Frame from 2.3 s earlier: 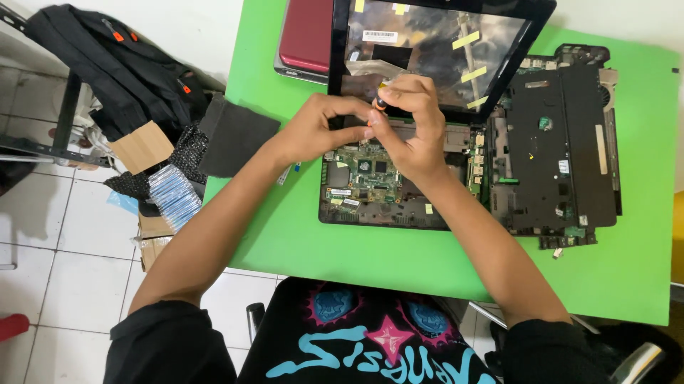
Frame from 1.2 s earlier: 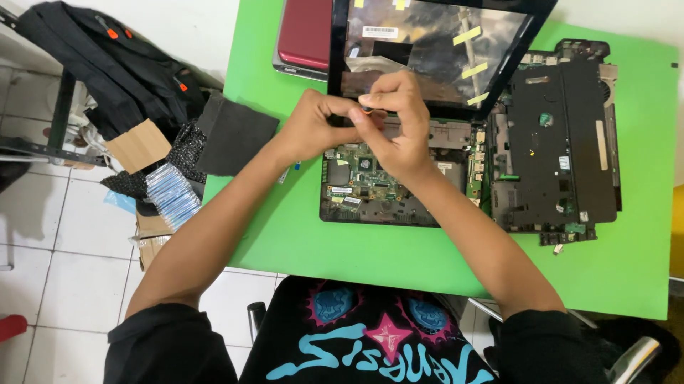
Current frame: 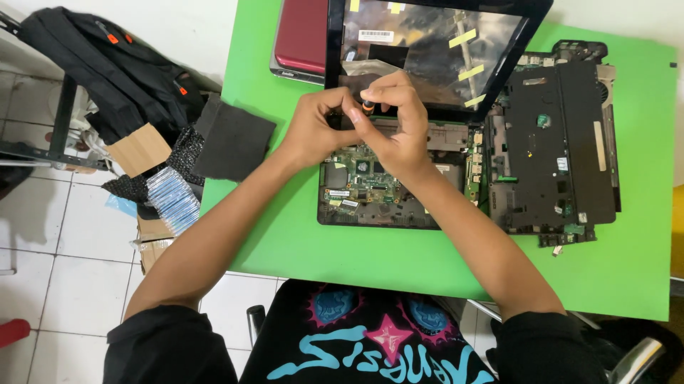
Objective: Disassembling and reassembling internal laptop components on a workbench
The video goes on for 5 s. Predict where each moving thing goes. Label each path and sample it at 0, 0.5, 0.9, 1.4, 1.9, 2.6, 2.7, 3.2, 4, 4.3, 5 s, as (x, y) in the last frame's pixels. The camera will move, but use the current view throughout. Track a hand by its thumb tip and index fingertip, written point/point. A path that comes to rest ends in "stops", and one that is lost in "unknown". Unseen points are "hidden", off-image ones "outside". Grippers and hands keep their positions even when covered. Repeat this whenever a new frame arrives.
orange and black screwdriver: (368, 107) (366, 107) (372, 102) (370, 106) (373, 102) (372, 106) (373, 105) (369, 110) (369, 103) (374, 97) (383, 91)
left hand: (369, 127)/(348, 125) (373, 133)/(362, 120) (371, 138)/(372, 121) (370, 137)/(361, 121) (370, 131)/(365, 120) (371, 127)/(350, 125) (373, 127)/(356, 121) (370, 127)/(349, 123) (371, 129)/(373, 104) (373, 127)/(367, 115) (368, 121)/(366, 108)
right hand: (356, 109)/(368, 100) (351, 109)/(361, 95) (363, 104)/(373, 89) (360, 108)/(367, 91) (369, 106)/(371, 84) (367, 108)/(371, 99) (368, 109)/(372, 98) (354, 115)/(364, 101) (373, 103)/(375, 75) (366, 99)/(373, 82) (381, 93)/(391, 59)

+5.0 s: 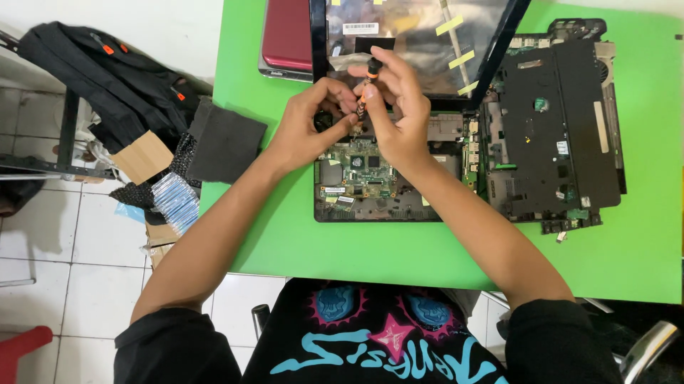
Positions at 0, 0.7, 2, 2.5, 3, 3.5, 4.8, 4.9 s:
orange and black screwdriver: (368, 85) (358, 89) (399, 77) (396, 81) (392, 82) stops
left hand: (356, 116)/(353, 103) (359, 118)/(354, 99) (358, 128)/(357, 103) (356, 118)/(360, 105) (361, 118)/(365, 105) (361, 114)/(359, 108) (358, 118)/(365, 112) (359, 118)/(366, 111)
right hand: (366, 87)/(373, 52) (356, 98)/(362, 61) (411, 67)/(428, 44) (406, 70)/(423, 48) (399, 73)/(415, 52) (400, 72)/(416, 53) (394, 76)/(410, 57) (395, 75)/(410, 57)

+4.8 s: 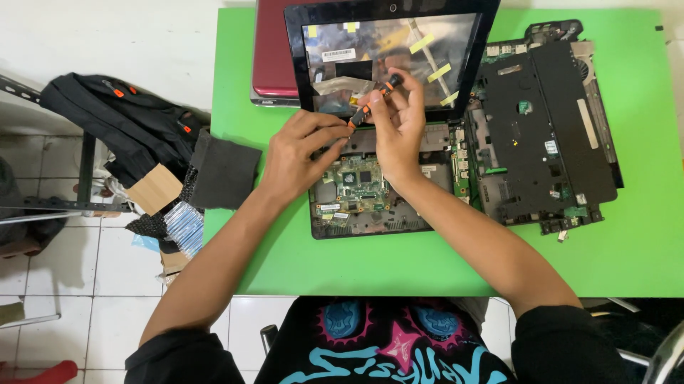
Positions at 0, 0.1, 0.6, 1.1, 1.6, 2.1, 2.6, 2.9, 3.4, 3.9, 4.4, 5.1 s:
orange and black screwdriver: (371, 102) (371, 103) (370, 102) (373, 104) (388, 100) (412, 99) (411, 99) (410, 99) (410, 101) (412, 100) (412, 102) (392, 109)
green motherboard: (353, 186) (353, 186) (353, 186) (353, 186) (353, 186) (353, 185) (354, 183) (355, 182) (365, 157) (331, 99) (326, 90) (285, 101)
left hand: (344, 138)/(350, 132) (345, 137)/(351, 131) (345, 138)/(348, 122) (346, 140)/(347, 122) (337, 149)/(340, 144) (328, 183)/(328, 162) (324, 169)/(342, 167) (325, 170)/(339, 172) (343, 169)/(342, 152) (316, 130)/(314, 125) (316, 122)/(318, 126) (287, 111)/(284, 111)
right hand: (375, 96)/(388, 76) (375, 95)/(389, 77) (376, 95)/(389, 76) (378, 95)/(395, 71) (392, 82)/(398, 68) (423, 80)/(424, 78) (419, 82)/(420, 79) (419, 82)/(418, 79) (422, 81)/(419, 80) (423, 81)/(421, 82) (425, 82)/(420, 82) (389, 100)/(399, 102)

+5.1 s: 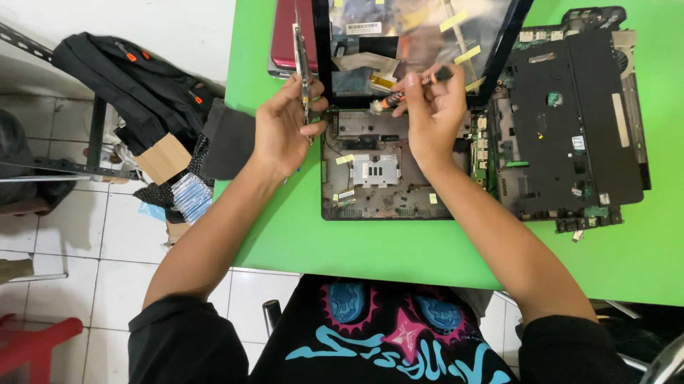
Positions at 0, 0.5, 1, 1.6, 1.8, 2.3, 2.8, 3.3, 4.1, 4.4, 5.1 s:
orange and black screwdriver: (414, 90) (413, 92) (426, 84) (433, 98) (426, 98) (431, 97) (428, 98) (428, 98) (417, 112) (414, 122) (422, 108)
green motherboard: (302, 73) (285, 74) (352, 101) (366, 77) (369, 80) (385, 64) (380, 65) (382, 64) (372, 77) (376, 83) (404, 50)
black cable with white connector: hidden hidden hidden hidden hidden hidden hidden hidden (316, 100) (319, 106) (357, 123)
left hand: (303, 84)/(300, 84) (277, 63)/(294, 84) (332, 99)/(319, 115) (330, 102)/(345, 85) (330, 102)/(346, 81) (310, 111)/(326, 82) (322, 114)/(318, 110) (322, 119)/(323, 102) (345, 108)/(339, 99) (352, 115)/(350, 102) (356, 126)/(353, 123)
right hand: (412, 79)/(422, 82) (416, 76)/(425, 82) (429, 68)/(436, 78) (439, 61)/(424, 70) (410, 89)/(416, 79) (415, 67)/(423, 76) (414, 70)/(423, 81) (413, 71)/(421, 80) (388, 86)/(400, 89) (378, 92)/(386, 94) (414, 66)/(425, 46)

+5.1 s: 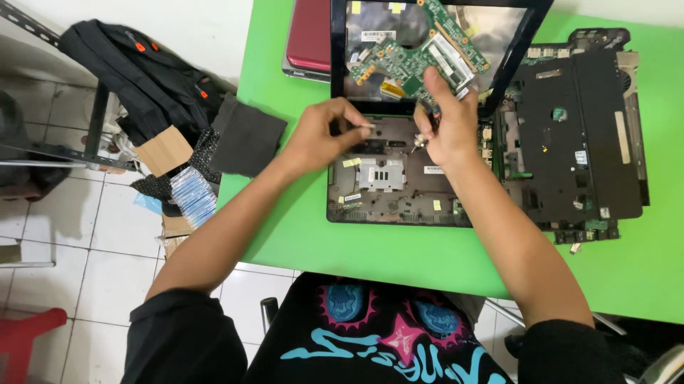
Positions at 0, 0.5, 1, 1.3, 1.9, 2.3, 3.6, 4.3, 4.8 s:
orange and black screwdriver: (433, 115) (443, 119) (468, 129) (484, 136) (498, 141) (500, 142) (463, 169) (530, 135) (481, 128)
green motherboard: (420, 59) (431, 58) (451, 90) (451, 117) (469, 117) (469, 117) (383, 194) (382, 204) (382, 204)
black cable with white connector: (369, 127) (382, 110) stops
left hand: (368, 129)/(365, 126) (345, 98)/(338, 107) (359, 118)/(363, 119) (367, 141)/(369, 138) (350, 228)/(364, 193) (346, 199)/(365, 191) (383, 175)/(392, 151) (387, 164)/(379, 159) (375, 137)/(381, 132)
right hand: (428, 74)/(439, 57) (443, 73)/(444, 56) (452, 113)/(456, 103) (461, 123)/(464, 118) (486, 116)/(487, 116) (477, 122)/(487, 117) (434, 185)/(438, 144) (533, 111)/(516, 133) (480, 131)/(474, 124)

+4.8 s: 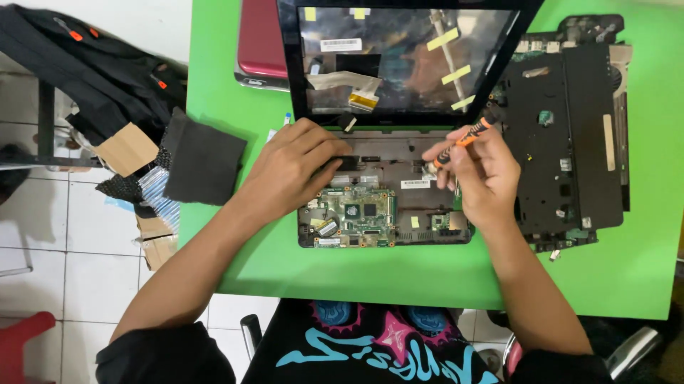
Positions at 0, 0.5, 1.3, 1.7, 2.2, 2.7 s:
orange and black screwdriver: (460, 144) (486, 133) (517, 127) (520, 150) (535, 124) (531, 133)
black laptop top cover: (558, 142) (558, 142) (558, 142) (558, 142) (568, 136) (581, 137)
left hand: (342, 159)/(348, 154) (319, 150)/(348, 137) (406, 190)/(425, 161) (394, 183)/(422, 142) (389, 193)/(418, 151) (417, 191)/(449, 168)
right hand: (458, 148)/(452, 139) (491, 131)/(486, 127) (508, 133)/(532, 116) (515, 153)/(524, 141) (528, 125)/(537, 113) (525, 136)/(532, 121)

